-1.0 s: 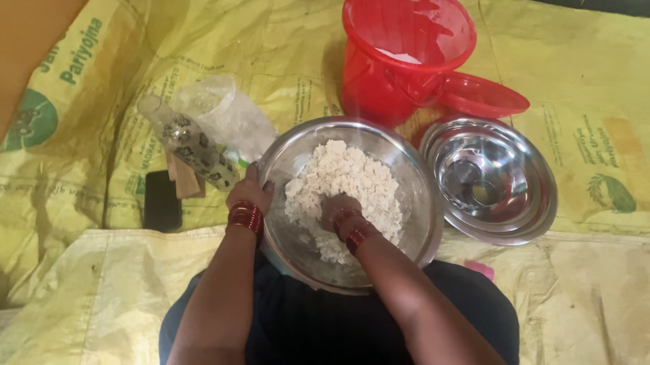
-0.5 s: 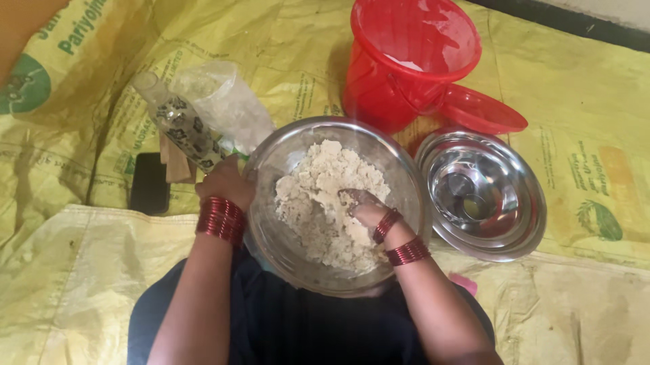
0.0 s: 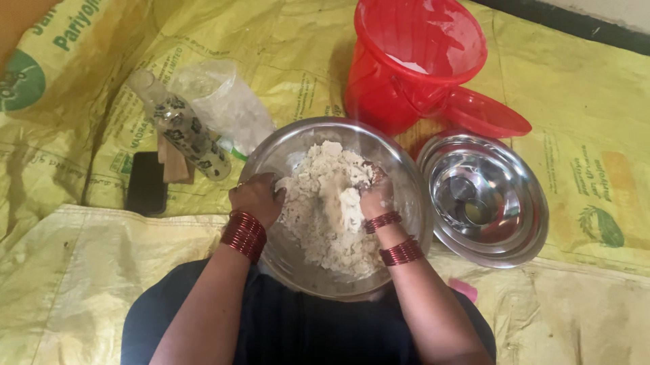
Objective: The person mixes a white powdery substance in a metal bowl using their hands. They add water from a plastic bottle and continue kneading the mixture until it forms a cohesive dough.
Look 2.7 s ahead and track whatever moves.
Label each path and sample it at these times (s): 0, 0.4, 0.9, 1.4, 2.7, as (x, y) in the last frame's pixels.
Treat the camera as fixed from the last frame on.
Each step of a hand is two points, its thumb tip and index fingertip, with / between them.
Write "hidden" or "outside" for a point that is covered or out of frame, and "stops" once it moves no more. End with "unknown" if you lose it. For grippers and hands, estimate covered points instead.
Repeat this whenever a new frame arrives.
crumbly white dough: (329, 208) (326, 209) (327, 208) (342, 203) (328, 213)
left hand: (283, 191)/(276, 179) (281, 185)/(268, 160) (279, 184)/(266, 158) (272, 188)/(256, 151) (265, 195)/(246, 164)
right hand: (360, 183)/(372, 171) (365, 172)/(360, 162) (350, 186)/(357, 165) (294, 200)/(291, 191) (306, 268)/(315, 223)

